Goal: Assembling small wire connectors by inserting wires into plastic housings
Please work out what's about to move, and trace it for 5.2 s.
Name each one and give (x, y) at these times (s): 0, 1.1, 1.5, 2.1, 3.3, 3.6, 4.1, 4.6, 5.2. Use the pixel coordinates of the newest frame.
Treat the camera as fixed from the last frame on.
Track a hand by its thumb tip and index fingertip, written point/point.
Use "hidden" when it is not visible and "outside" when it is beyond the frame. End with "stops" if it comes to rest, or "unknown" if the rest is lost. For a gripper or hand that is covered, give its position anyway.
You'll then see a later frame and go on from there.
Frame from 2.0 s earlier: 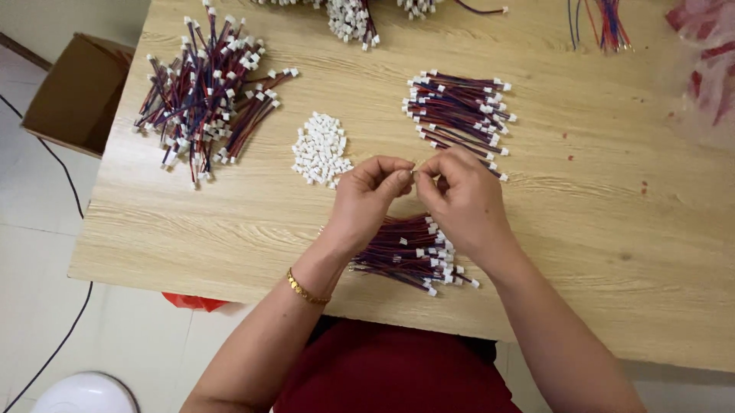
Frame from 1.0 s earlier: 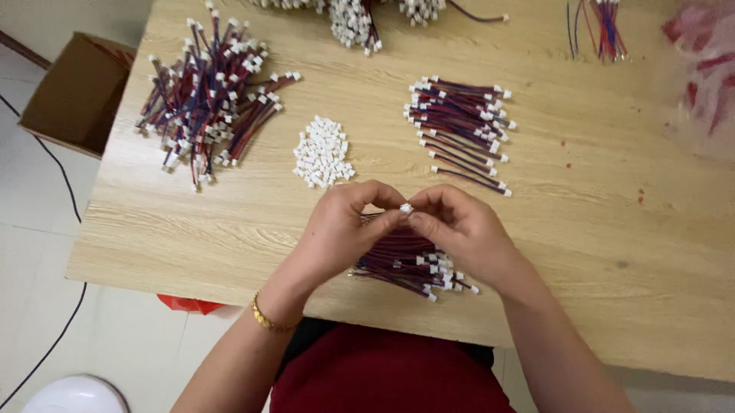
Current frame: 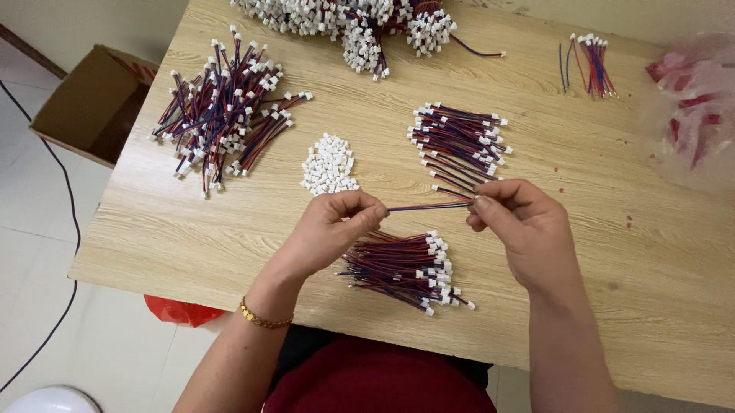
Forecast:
red and blue wire pair with white connectors: (427, 206) (446, 219) (440, 223) (434, 225) (445, 223) (440, 228) stops
small white plastic housing: hidden hidden hidden hidden hidden (339, 180) (399, 223) stops
left hand: (380, 213)/(385, 215) (381, 201)/(390, 203) (398, 211)/(400, 213) (383, 212)/(382, 203) (312, 156)/(311, 149) (336, 184)/(339, 171) (390, 222)/(398, 209) (391, 220)/(399, 214) (389, 222)/(399, 215)
right hand: (478, 205)/(479, 190) (426, 215)/(424, 215) (420, 221)/(419, 222) (407, 221)/(408, 218) (418, 217)/(418, 219) (415, 228)/(415, 227) (415, 230)/(420, 232) (414, 228)/(417, 229) (413, 234)/(417, 234)

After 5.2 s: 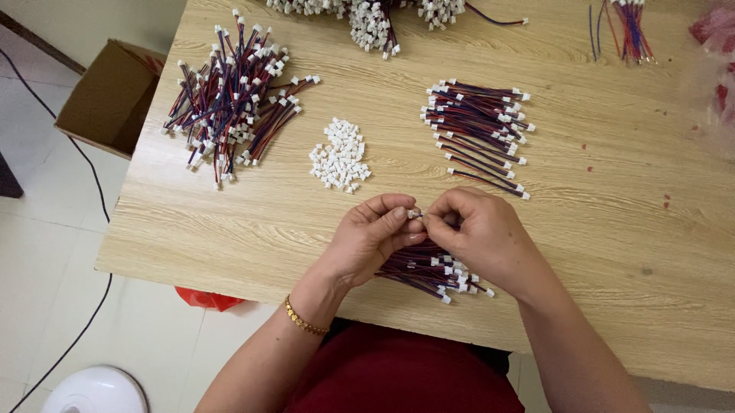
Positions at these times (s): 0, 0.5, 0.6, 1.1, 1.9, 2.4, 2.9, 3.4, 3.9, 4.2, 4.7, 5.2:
red and blue wire pair with white connectors: (454, 220) (457, 222) (457, 222) (453, 220) (454, 214) (456, 216) (449, 209) (449, 207) (465, 194) (495, 176) stops
small white plastic housing: (412, 213) (415, 213) (414, 214) (416, 212) (415, 208) (419, 208) (413, 199) (413, 198) (427, 183) (455, 170) stops
red and blue wire pair with one white connector: hidden hidden hidden hidden hidden hidden hidden hidden hidden hidden (409, 220) (413, 206)
left hand: (403, 211)/(413, 203) (405, 212)/(412, 203) (405, 211)/(409, 203) (408, 212)/(410, 204) (412, 208)/(417, 201) (414, 208)/(418, 205) (405, 193)/(413, 191) (407, 197)/(415, 191) (425, 190)/(427, 180) (437, 230)/(429, 218) (432, 216)/(425, 216) (424, 191)/(441, 195)
right hand: (427, 224)/(431, 224) (427, 226)/(431, 228) (427, 225)/(431, 227) (426, 221)/(432, 222) (426, 211)/(426, 216) (423, 211)/(425, 214) (426, 208)/(426, 208) (430, 200)/(436, 208) (440, 186)/(442, 189) (471, 174)/(475, 169) (455, 213)/(452, 208) (446, 204)/(436, 188)

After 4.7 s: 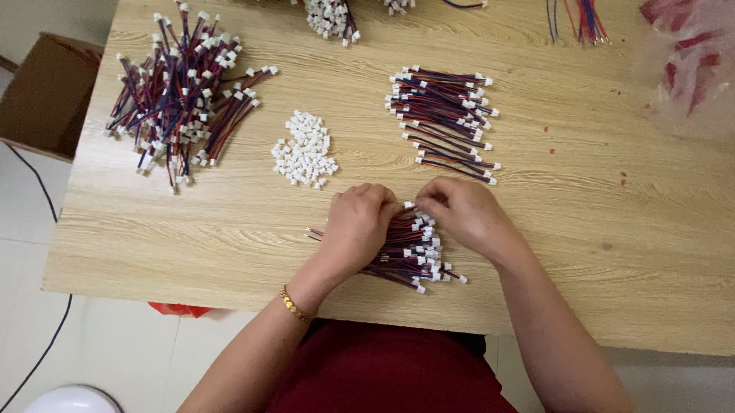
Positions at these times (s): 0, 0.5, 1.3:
red and blue wire pair with one white connector: (377, 212) (376, 199) (397, 190)
left hand: (400, 206)/(393, 206) (386, 183)/(405, 186) (363, 189)/(369, 194)
right hand: (422, 202)/(419, 196) (410, 195)/(398, 179) (402, 187)/(399, 178)

